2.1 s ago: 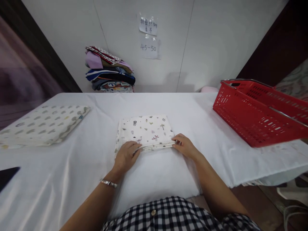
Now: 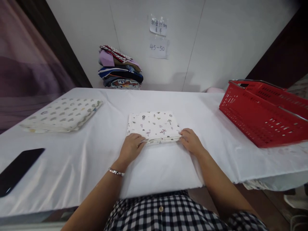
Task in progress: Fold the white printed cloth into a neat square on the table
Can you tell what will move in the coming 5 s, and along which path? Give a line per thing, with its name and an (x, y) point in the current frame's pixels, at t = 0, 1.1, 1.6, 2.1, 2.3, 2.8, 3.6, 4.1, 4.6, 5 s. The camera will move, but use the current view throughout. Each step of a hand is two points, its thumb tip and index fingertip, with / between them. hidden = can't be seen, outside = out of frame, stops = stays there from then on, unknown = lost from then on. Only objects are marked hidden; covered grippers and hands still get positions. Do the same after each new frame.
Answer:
left hand: (145, 141)/(146, 140) (143, 140)/(144, 142) (140, 140)/(144, 140) (141, 141)/(143, 141) (140, 140)/(142, 141) (137, 144)/(139, 141) (137, 142)/(136, 144) (137, 145)/(138, 143) (142, 145)/(145, 139) (142, 148)/(148, 142)
right hand: (182, 138)/(179, 135) (156, 139)/(155, 140) (156, 141)/(153, 139) (154, 140)/(152, 140) (154, 140)/(152, 141) (155, 142)/(152, 141) (155, 140)/(152, 140) (155, 142)/(152, 141) (155, 142)/(151, 140) (165, 142)/(161, 138)

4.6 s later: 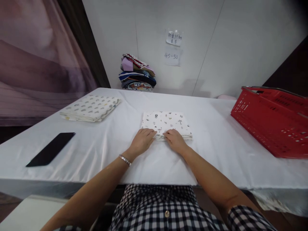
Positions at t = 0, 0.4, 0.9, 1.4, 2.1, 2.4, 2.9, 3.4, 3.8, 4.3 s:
left hand: (154, 138)/(157, 133) (154, 141)/(160, 136) (153, 141)/(158, 136) (152, 140)/(156, 136) (153, 140)/(155, 138) (145, 130)/(146, 133) (146, 127)/(142, 129) (145, 124)/(141, 128) (146, 121)/(143, 126) (145, 122)/(142, 124)
right hand: (166, 137)/(162, 135) (176, 138)/(172, 135) (191, 133)/(189, 135) (188, 133)/(191, 135) (188, 133)/(192, 138) (185, 130)/(186, 127) (170, 138)/(169, 130) stops

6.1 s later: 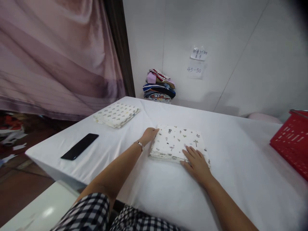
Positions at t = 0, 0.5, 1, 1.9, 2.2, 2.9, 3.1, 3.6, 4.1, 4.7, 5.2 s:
left hand: (159, 130)/(155, 136) (154, 142)/(155, 143) (157, 149)/(151, 151) (154, 147)/(150, 151) (154, 147)/(150, 151) (156, 138)/(152, 141) (160, 132)/(155, 135) (159, 131)/(156, 135) (159, 128)/(157, 132) (159, 128)/(157, 131) (161, 137)/(156, 133)

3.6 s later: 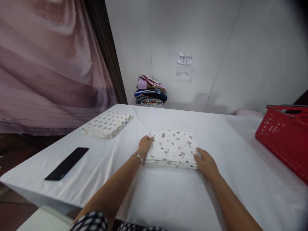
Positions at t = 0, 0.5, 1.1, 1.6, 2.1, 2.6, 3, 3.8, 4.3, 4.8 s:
left hand: (153, 137)/(151, 141) (153, 134)/(151, 137) (153, 134)/(151, 137) (155, 143)/(150, 139) (157, 139)/(153, 135) (157, 153)/(160, 153) (159, 154)/(160, 157) (157, 154)/(160, 154) (157, 156)/(159, 155) (158, 157)/(160, 154)
right hand: (196, 155)/(196, 149) (196, 155)/(196, 149) (197, 148)/(199, 146) (194, 147)/(195, 143) (198, 148)/(201, 143) (185, 160)/(181, 158) (185, 160)/(181, 157) (187, 159)/(182, 157) (187, 162)/(182, 160) (189, 164)/(183, 159)

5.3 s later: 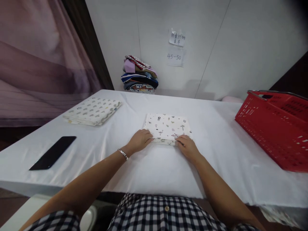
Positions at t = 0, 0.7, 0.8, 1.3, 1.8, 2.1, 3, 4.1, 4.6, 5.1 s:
left hand: (153, 139)/(153, 139) (158, 140)/(159, 139) (158, 139)/(159, 139) (157, 140)/(157, 141) (165, 150)/(168, 139) (163, 151)/(167, 140) (157, 140)/(155, 133) (160, 123)/(154, 117) (159, 123)/(153, 117) (145, 128)/(142, 125)
right hand: (178, 142)/(174, 141) (176, 142)/(173, 141) (176, 141)/(173, 141) (176, 142)/(173, 142) (179, 147)/(173, 142) (175, 142)/(172, 134) (178, 131)/(179, 126) (176, 124)/(179, 120) (176, 124)/(179, 120) (188, 140)/(189, 133)

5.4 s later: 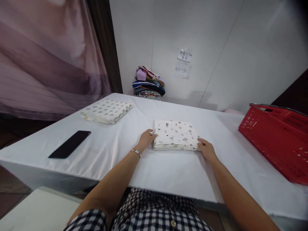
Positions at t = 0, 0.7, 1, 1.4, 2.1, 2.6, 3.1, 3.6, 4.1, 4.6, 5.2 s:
left hand: (156, 135)/(153, 131) (155, 143)/(154, 146) (155, 144)/(154, 147) (155, 144)/(154, 146) (156, 146)/(155, 146) (154, 145)/(154, 147) (154, 144)/(151, 148) (155, 143)/(154, 147) (159, 146)/(153, 148) (155, 145)/(150, 148) (158, 142)/(151, 148)
right hand: (199, 143)/(198, 138) (159, 145)/(157, 145) (159, 143)/(157, 144) (158, 145)/(156, 144) (158, 144)/(156, 144) (157, 146)/(156, 145) (159, 143)/(157, 143) (159, 144)/(158, 143) (160, 143)/(158, 142) (159, 145)/(156, 143) (159, 147)/(156, 145)

